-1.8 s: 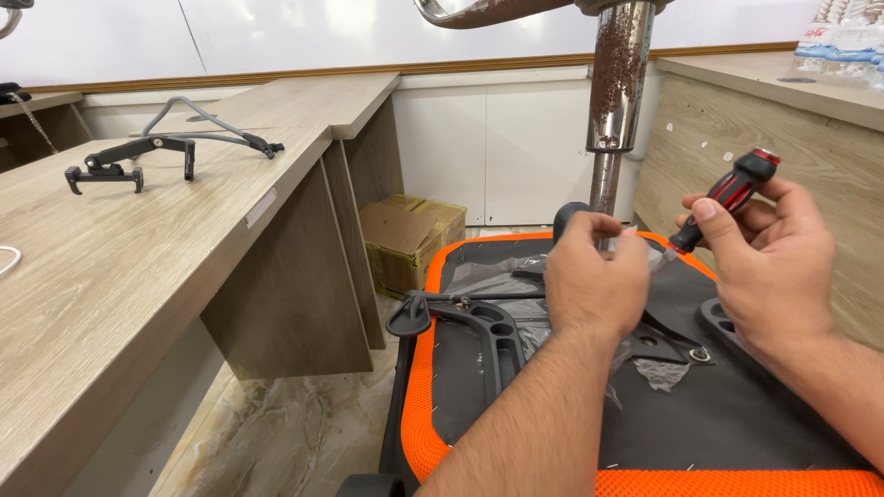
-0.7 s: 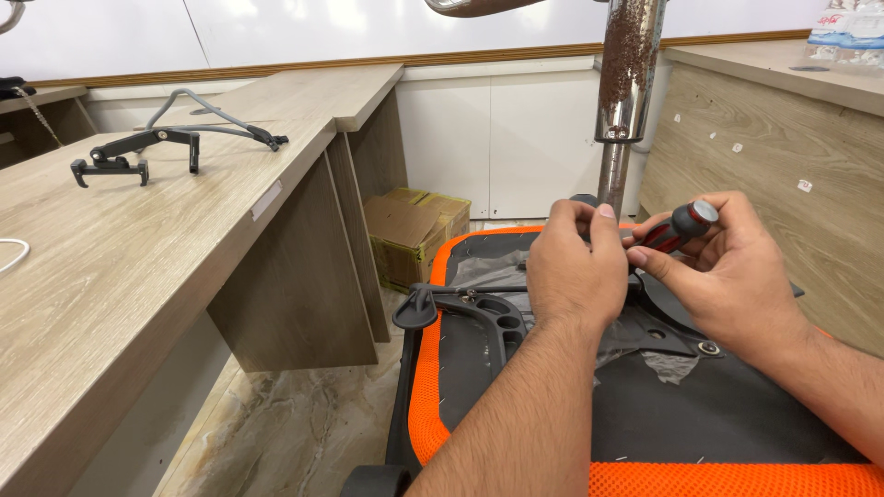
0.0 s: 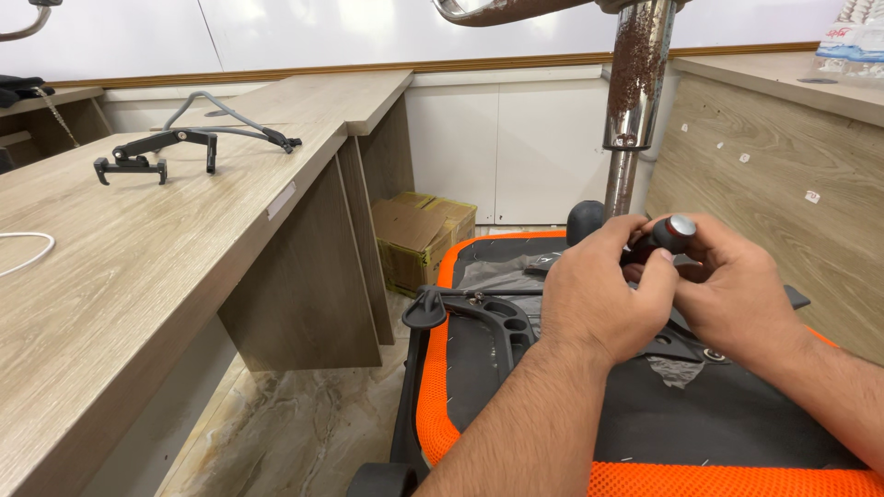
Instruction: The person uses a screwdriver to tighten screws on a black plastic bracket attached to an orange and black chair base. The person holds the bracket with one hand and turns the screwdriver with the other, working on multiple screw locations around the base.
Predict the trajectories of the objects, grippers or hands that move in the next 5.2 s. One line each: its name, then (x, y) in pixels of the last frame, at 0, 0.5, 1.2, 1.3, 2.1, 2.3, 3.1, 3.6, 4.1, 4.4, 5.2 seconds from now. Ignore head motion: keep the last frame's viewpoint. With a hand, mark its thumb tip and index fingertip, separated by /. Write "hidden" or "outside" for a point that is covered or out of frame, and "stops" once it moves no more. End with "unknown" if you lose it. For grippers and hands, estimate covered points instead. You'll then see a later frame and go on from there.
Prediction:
red and black screwdriver: (658, 240) (655, 243) (653, 243) (651, 245) (647, 258) (647, 261) (656, 267) (663, 268) (666, 266) (668, 263) (635, 233)
left hand: (662, 259)/(646, 226) (674, 259)/(637, 240) (677, 257)/(631, 237) (676, 255)/(634, 234) (669, 272)/(633, 246) (671, 274)/(634, 250) (685, 282)/(639, 257) (695, 283)/(647, 259) (704, 279)/(648, 259) (707, 275)/(649, 258) (651, 253)/(624, 232)
right hand: (651, 268)/(648, 236) (653, 274)/(648, 247) (648, 282)/(634, 259) (646, 285)/(634, 263) (644, 291)/(626, 263) (646, 293)/(629, 270) (653, 298)/(633, 279) (657, 298)/(639, 278) (657, 297)/(639, 275) (659, 295)/(640, 280) (625, 274)/(615, 263)

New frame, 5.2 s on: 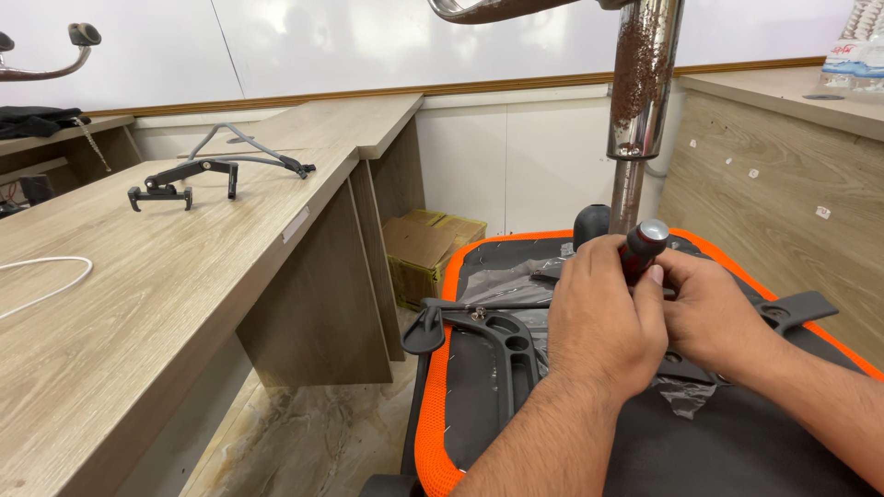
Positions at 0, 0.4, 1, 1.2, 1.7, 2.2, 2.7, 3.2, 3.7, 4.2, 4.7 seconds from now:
red and black screwdriver: (639, 251) (636, 246) (649, 253) (651, 254) (654, 251) (646, 256) (665, 256) (649, 242) (654, 250) (658, 244) (661, 250)
left hand: (655, 271)/(628, 250) (653, 267)/(624, 259) (642, 283)/(630, 270) (646, 283)/(629, 271) (647, 281)/(630, 268) (639, 290)/(626, 275) (650, 290)/(638, 277) (642, 280)/(624, 267) (640, 287)/(626, 274) (643, 283)/(627, 280) (640, 287)/(620, 279)
right hand: (632, 292)/(622, 280) (669, 264)/(638, 238) (635, 268)/(662, 228) (639, 273)/(653, 238) (643, 271)/(650, 239) (631, 278)/(647, 246) (643, 276)/(656, 242) (646, 262)/(645, 245) (634, 272)/(635, 247) (643, 269)/(646, 228) (633, 275)/(644, 238)

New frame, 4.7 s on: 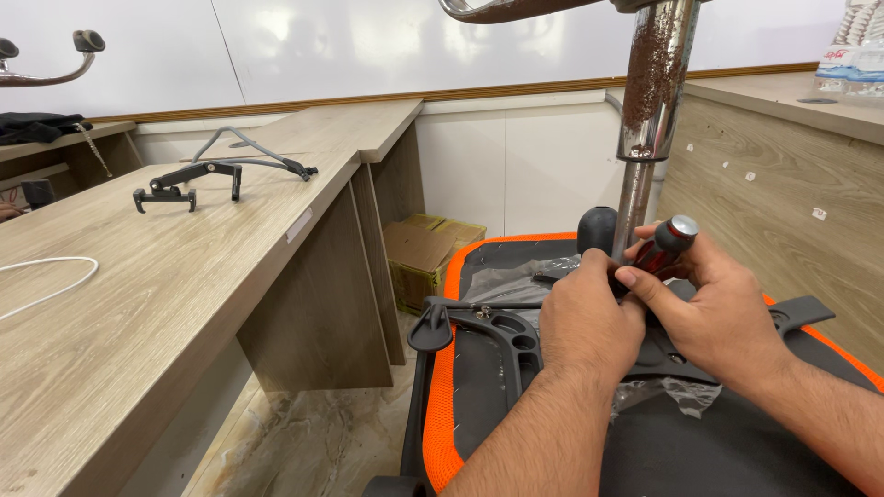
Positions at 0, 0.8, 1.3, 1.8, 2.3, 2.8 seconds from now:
right hand: (630, 278)/(641, 242) (629, 282)/(634, 251) (632, 278)/(631, 260) (637, 279)/(640, 244) stops

